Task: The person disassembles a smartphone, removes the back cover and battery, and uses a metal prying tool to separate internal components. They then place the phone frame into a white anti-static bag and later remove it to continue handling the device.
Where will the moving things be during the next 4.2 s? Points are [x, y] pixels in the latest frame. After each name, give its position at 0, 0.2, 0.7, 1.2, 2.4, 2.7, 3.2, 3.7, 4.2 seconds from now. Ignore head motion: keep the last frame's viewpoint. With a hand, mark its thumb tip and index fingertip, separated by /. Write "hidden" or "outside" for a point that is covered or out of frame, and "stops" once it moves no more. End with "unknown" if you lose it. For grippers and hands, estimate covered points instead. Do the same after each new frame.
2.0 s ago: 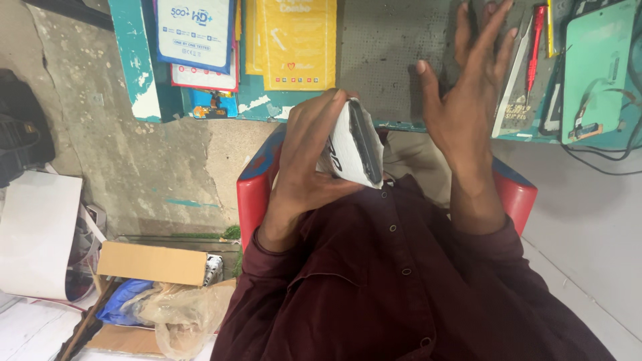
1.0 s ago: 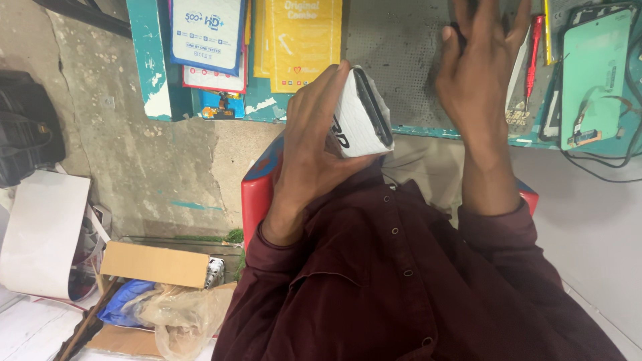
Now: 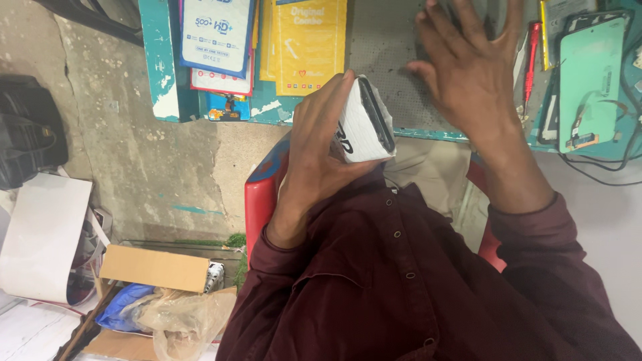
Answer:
white LCD pouch with phone inside: [363, 121] [363, 122] [363, 122] [364, 123] [359, 127] [358, 128] [362, 126] [392, 93] [394, 89]
left hand: [386, 153]/[346, 75] [386, 154]/[346, 76] [385, 153]/[345, 77] [387, 156]/[348, 78] [381, 159]/[340, 84] [381, 161]/[339, 84] [387, 159]/[347, 81] [412, 152]/[388, 39] [416, 130]/[398, 41]
right hand: [419, 70]/[432, 30] [427, 55]/[434, 20] [404, 61]/[415, 25] [421, 58]/[446, 8] [411, 56]/[454, 6] [417, 45]/[415, 23] [431, 53]/[414, 47] [441, 48]/[411, 35] [459, 20]/[445, 14]

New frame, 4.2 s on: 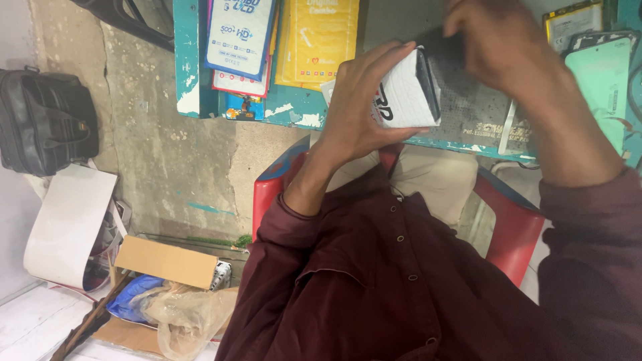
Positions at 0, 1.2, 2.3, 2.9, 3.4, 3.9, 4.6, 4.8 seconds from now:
white LCD pouch with phone inside: [403, 92] [399, 103] [396, 102] [388, 105] [349, 120] [361, 122] [373, 132] [374, 131]
left hand: [422, 134]/[408, 47] [423, 147]/[409, 57] [419, 143]/[403, 56] [411, 153]/[386, 57] [382, 180]/[338, 74] [392, 181]/[353, 76] [398, 165]/[375, 91] [401, 163]/[380, 91]
right hand: [468, 33]/[454, 26] [444, 85]/[434, 89] [416, 89]/[416, 17] [485, 38]/[490, 24] [442, 53]/[448, 36] [446, 54]/[444, 48] [404, 130]/[416, 119] [386, 145]/[393, 133]

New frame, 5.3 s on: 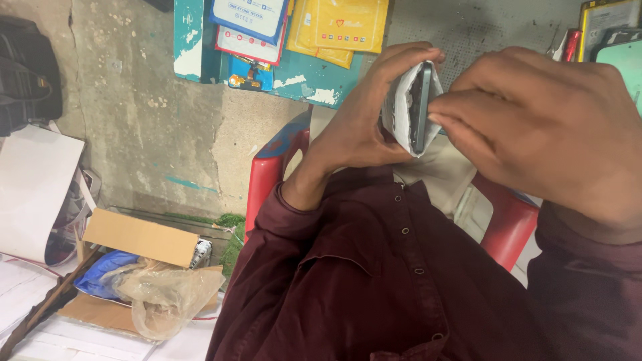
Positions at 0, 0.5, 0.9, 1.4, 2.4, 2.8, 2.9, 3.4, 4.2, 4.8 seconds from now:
white LCD pouch with phone inside: [411, 107] [387, 108] [381, 108] [378, 109] [382, 113] [382, 113] [383, 112] [388, 113] [405, 107] [419, 107]
left hand: [430, 145]/[425, 58] [418, 140]/[395, 51] [414, 136]/[388, 49] [413, 140]/[388, 52] [415, 146]/[393, 55] [414, 146]/[394, 56] [416, 145]/[395, 56] [418, 147]/[398, 57] [428, 153]/[415, 58] [436, 145]/[434, 56]
right hand: [442, 122]/[444, 111] [477, 21]/[482, 8] [451, 39]/[466, 3] [453, 50]/[467, 17] [472, 20]/[469, 18] [473, 30]/[472, 16] [464, 37]/[470, 20] [461, 37]/[465, 30] [467, 33]/[476, 29] [480, 41]/[495, 41]

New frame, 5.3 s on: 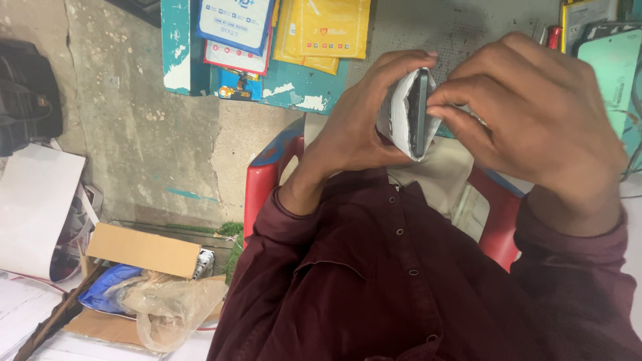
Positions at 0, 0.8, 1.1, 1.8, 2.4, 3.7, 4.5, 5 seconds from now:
white LCD pouch with phone inside: [411, 112] [336, 97] [317, 102] [326, 107] [362, 112] [391, 120] [365, 125] [389, 132]
left hand: [426, 150]/[421, 64] [378, 137]/[335, 41] [356, 137]/[299, 47] [371, 146]/[319, 53] [396, 151]/[365, 63] [411, 159]/[401, 66] [392, 164]/[375, 69] [406, 179]/[405, 88]
right hand: [431, 112]/[442, 102] [438, 84]/[445, 73] [441, 89]/[443, 88] [479, 46]/[480, 40] [473, 33]/[481, 26] [490, 61]/[493, 63] unknown

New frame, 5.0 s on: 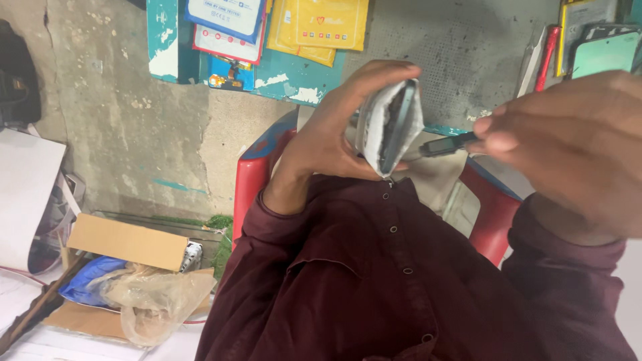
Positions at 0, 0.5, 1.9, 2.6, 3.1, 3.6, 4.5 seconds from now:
white LCD pouch with phone inside: [387, 125] [398, 142] [404, 108] [224, 32] [229, 32] [271, 3] outside
yellow Meetou pouch: [332, 14] [332, 14] [332, 14] outside outside outside outside
left hand: [404, 174]/[406, 79] [397, 182]/[429, 100] [387, 118]/[386, 89] [219, 45]/[212, 22] [224, 42]/[215, 17] outside outside
right hand: [479, 140]/[486, 124] [438, 180]/[395, 163] [395, 137]/[402, 120] outside outside [342, 8]/outside [342, 10]/outside

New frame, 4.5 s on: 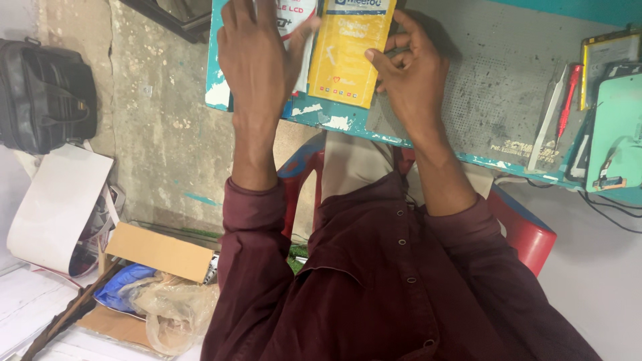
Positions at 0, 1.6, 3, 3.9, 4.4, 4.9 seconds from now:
white LCD pouch with phone inside: [287, 25] outside stops
yellow Meetou pouch: [348, 44] [402, 33] [402, 33] [402, 33] [402, 33] hidden
phone screen with green backing: [616, 131] [616, 131] [439, 127] [418, 37] [335, 13] [361, 22]
black phone frame: hidden hidden outside outside [639, 123] [608, 119]
left hand: [307, 23]/outside [487, 154]/[509, 153] [446, 157]/[451, 101] [440, 75]/[398, 22] [382, 4]/outside [391, 20]/[338, 5]

